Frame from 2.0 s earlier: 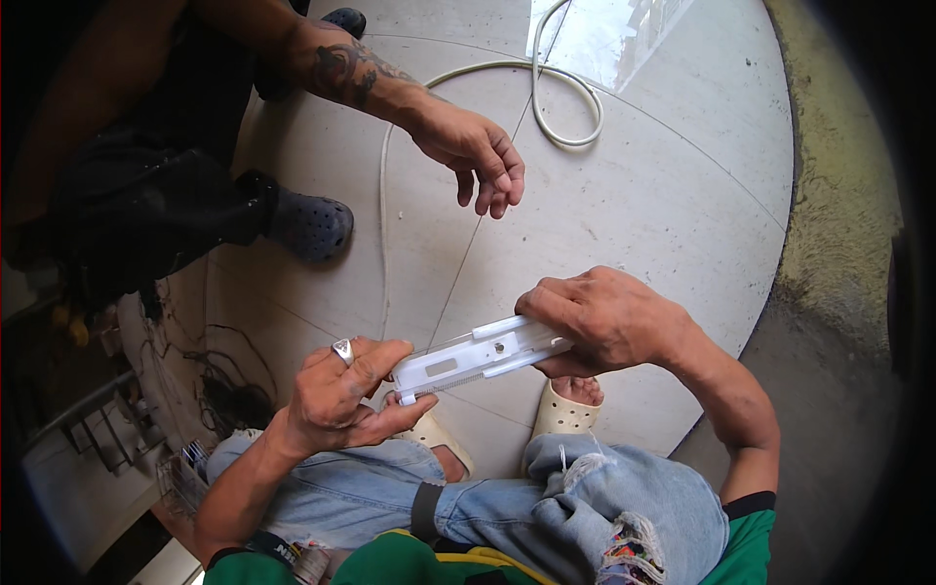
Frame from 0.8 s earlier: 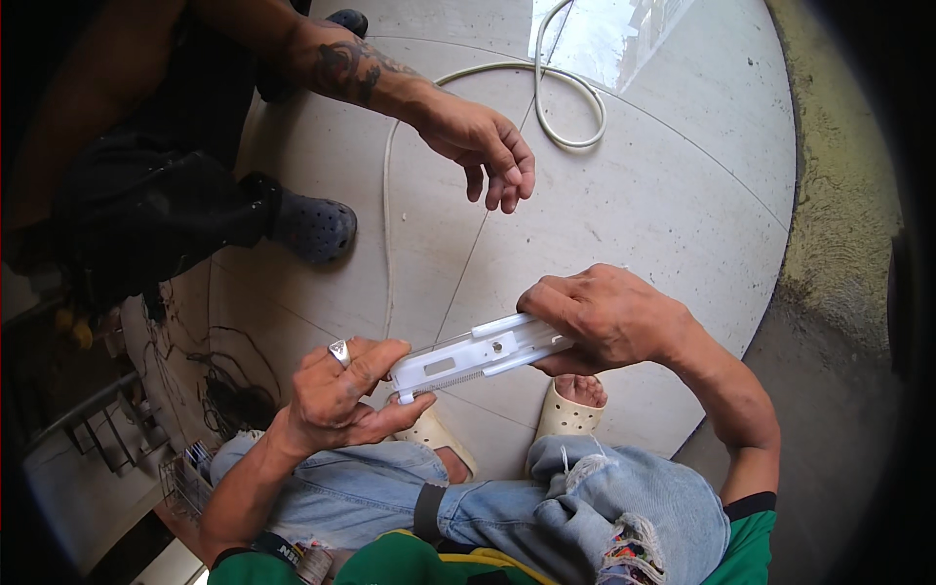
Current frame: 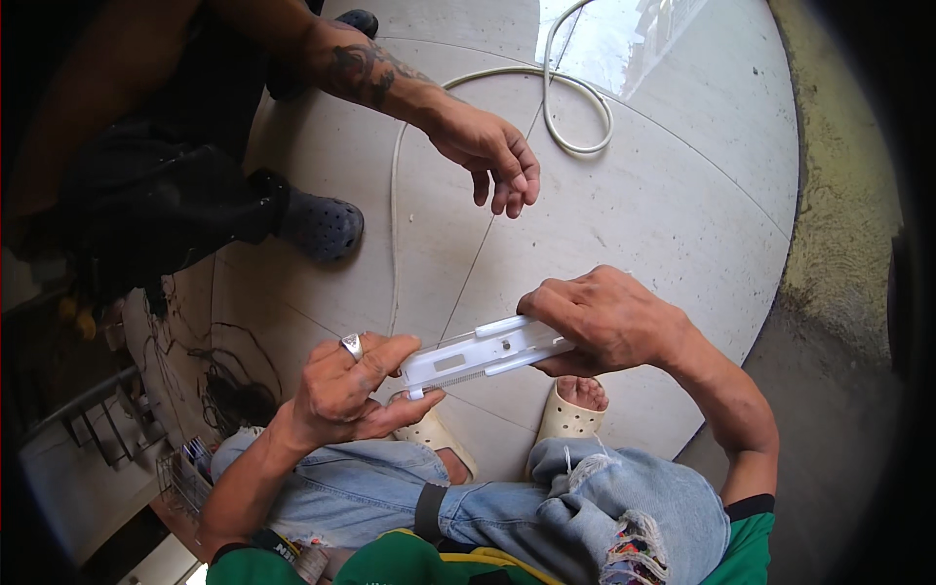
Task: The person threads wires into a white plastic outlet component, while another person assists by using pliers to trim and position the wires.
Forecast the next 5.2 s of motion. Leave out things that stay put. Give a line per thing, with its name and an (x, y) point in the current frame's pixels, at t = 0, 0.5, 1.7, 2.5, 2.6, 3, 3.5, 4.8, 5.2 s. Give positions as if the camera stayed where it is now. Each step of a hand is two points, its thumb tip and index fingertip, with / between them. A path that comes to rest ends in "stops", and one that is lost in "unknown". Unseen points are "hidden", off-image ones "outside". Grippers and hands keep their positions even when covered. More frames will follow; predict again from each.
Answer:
white plastic outlet component: (488, 351) (483, 356) (480, 353) (475, 360) stops
left hand: (430, 391)/(416, 340) (424, 391)/(410, 343) (422, 391)/(403, 341) (417, 393)/(401, 345) (416, 394)/(402, 346) (414, 396)/(402, 350) stops
right hand: (543, 366)/(535, 319) (543, 368)/(539, 321) (540, 366)/(537, 318) (536, 377)/(497, 338) (531, 380)/(497, 345) (531, 381)/(494, 354) (529, 380)/(494, 367) (525, 383)/(489, 369) (524, 386)/(490, 372)

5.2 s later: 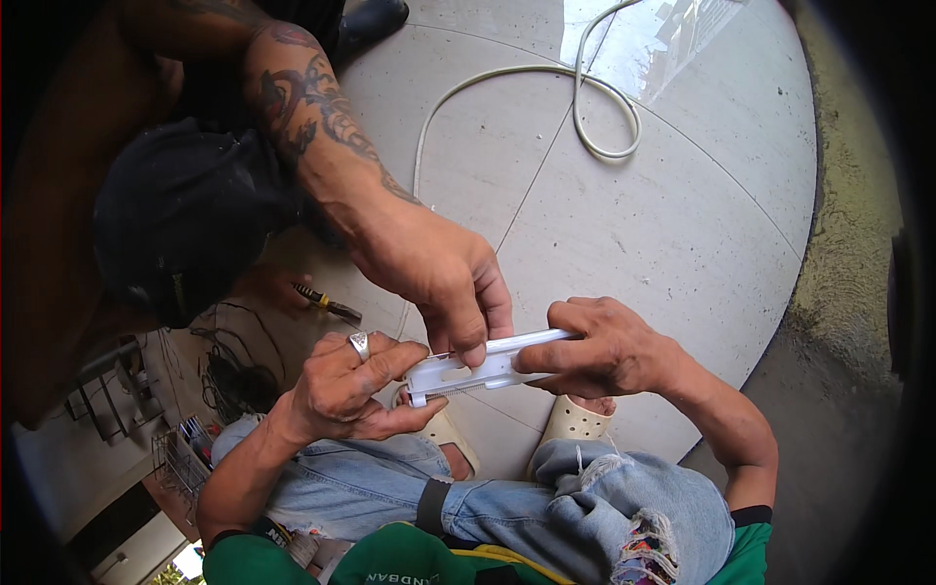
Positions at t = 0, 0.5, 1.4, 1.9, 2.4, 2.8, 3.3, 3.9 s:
white plastic outlet component: (496, 364) (495, 361) (486, 360) (483, 378) (484, 385) (480, 382) (481, 383) (477, 400)
left hand: (431, 392)/(426, 351) (433, 393)/(430, 350) (436, 389)/(426, 357) (480, 398)/(456, 399) (477, 400)/(476, 393) (472, 404)/(468, 391) (468, 396)/(459, 399) (465, 414)/(462, 410)
right hand: (543, 387)/(513, 371) (545, 390)/(517, 368) (536, 386)/(513, 372) (536, 409)/(512, 391) (535, 415)/(501, 390) (532, 408)/(499, 393) (527, 411)/(498, 363) (506, 405)/(520, 406)

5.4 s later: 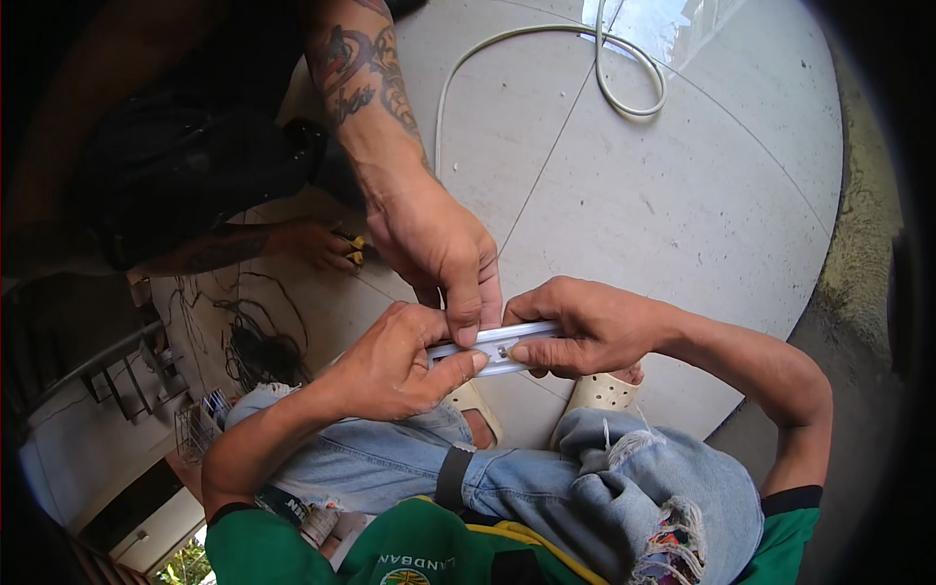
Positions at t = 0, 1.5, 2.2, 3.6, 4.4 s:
white plastic outlet component: (493, 350) (486, 349) (486, 342) (483, 343) (476, 293)
left hand: (479, 363)/(470, 365) (479, 362)/(471, 373) (474, 353)/(458, 363) (482, 354)/(472, 363) (450, 287)/(450, 292)
right hand: (520, 359)/(526, 363) (511, 353)/(517, 354) (509, 350)/(522, 355) (513, 346)/(541, 359) (522, 284)/(508, 301)

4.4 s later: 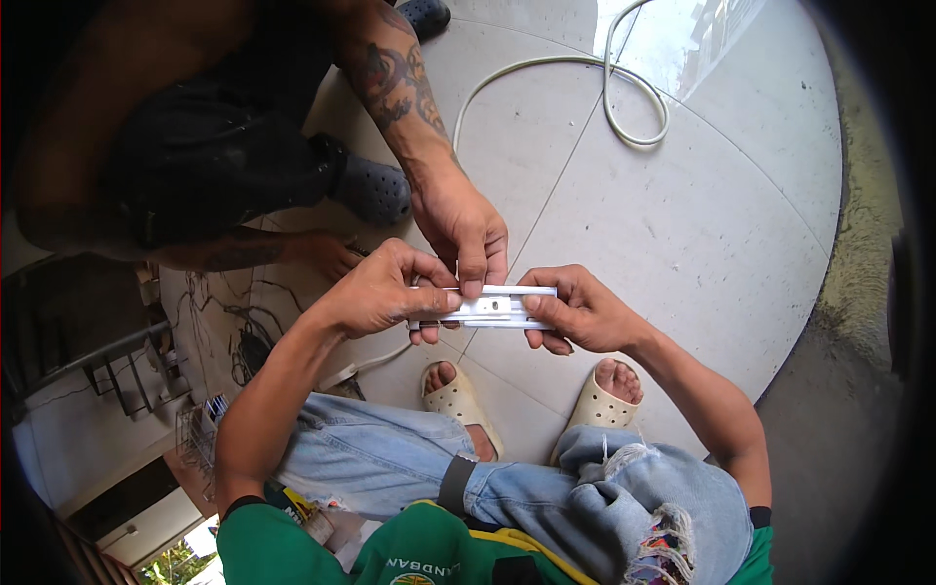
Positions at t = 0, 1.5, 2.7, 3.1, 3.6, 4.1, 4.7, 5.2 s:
white plastic outlet component: (484, 307) (480, 334) (490, 354) (490, 354) (488, 350) (479, 337) (459, 328) (435, 312)
left hand: (461, 300)/(460, 306) (466, 334)/(466, 328) (485, 363)/(487, 353) (486, 361)/(485, 353) (484, 362)/(480, 366) (471, 343)/(468, 345) (446, 327)/(443, 327) (389, 344)/(404, 334)
right hand: (527, 299)/(514, 316) (511, 338)/(506, 345) (511, 356)/(524, 370) (510, 358)/(510, 366) (506, 353)/(511, 362) (494, 341)/(506, 355) (475, 328)/(470, 344) (461, 313)/(467, 334)

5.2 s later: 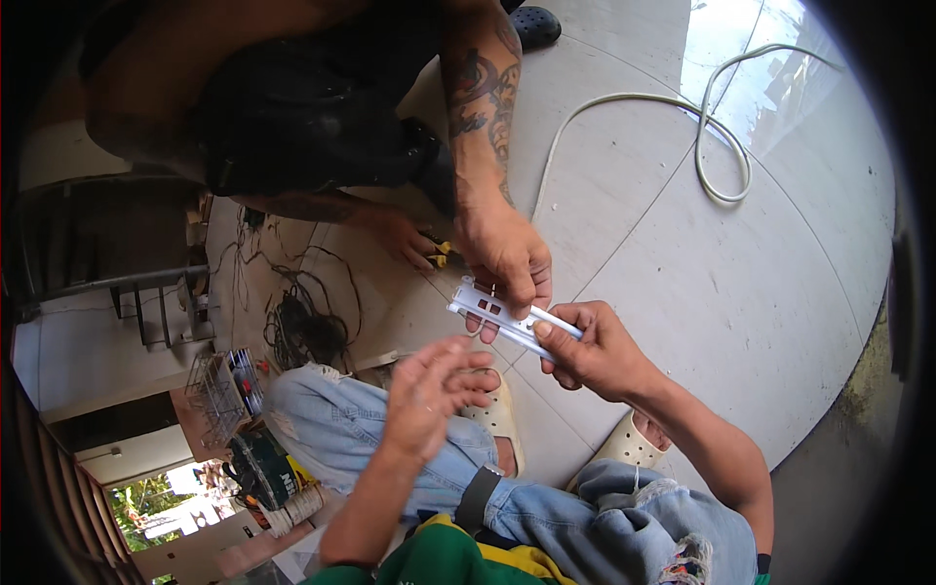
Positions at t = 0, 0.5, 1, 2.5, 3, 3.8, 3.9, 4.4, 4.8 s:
white plastic outlet component: (509, 320) (506, 305) (498, 303) (501, 296) (503, 295) (498, 293) (499, 291) (493, 293) (487, 299)
left hand: (455, 343)/(469, 335) (512, 314)/(511, 335) (494, 299)/(494, 320) (524, 311)/(517, 295) (519, 310)/(513, 296) (484, 308)/(495, 292) (486, 308)/(499, 293) (484, 311)/(495, 302) (487, 323)/(486, 310)
right hand: (536, 327)/(534, 349) (521, 316)/(521, 337) (511, 308)/(509, 328) (515, 309)/(510, 320) (512, 307)/(507, 317) (510, 294)/(509, 324) (510, 295)/(508, 324) (504, 297)/(505, 325) (501, 305)/(497, 329)

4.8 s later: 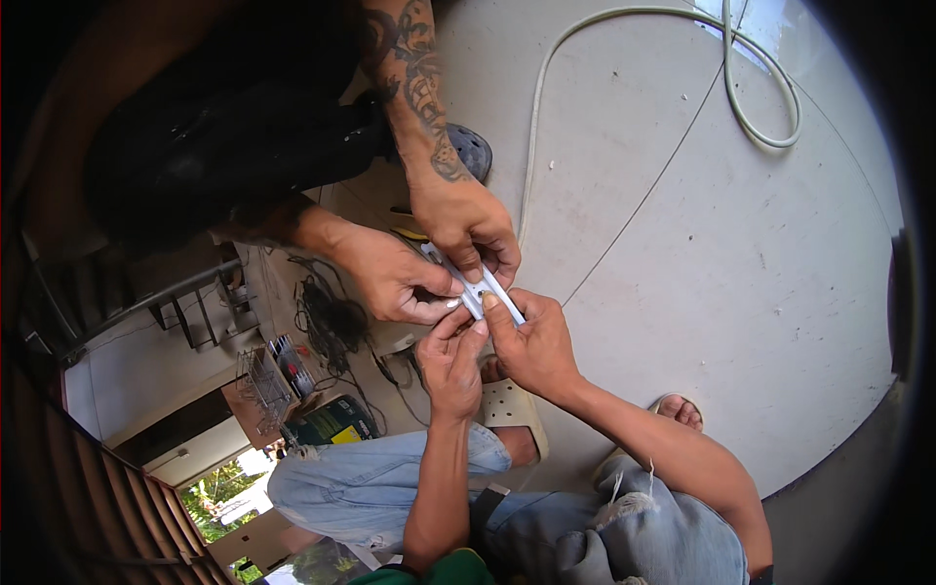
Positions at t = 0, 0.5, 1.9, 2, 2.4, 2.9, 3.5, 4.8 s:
white plastic outlet component: (475, 291) (472, 294) (487, 297) (489, 297) (490, 304) (491, 306) (487, 300) (508, 266)
left hand: (477, 321)/(479, 301) (473, 327)/(472, 302) (482, 307)/(489, 314) (485, 312)/(495, 311) (475, 304)/(486, 302) (478, 308)/(489, 322) (469, 301)/(486, 322) (488, 290)/(507, 311)

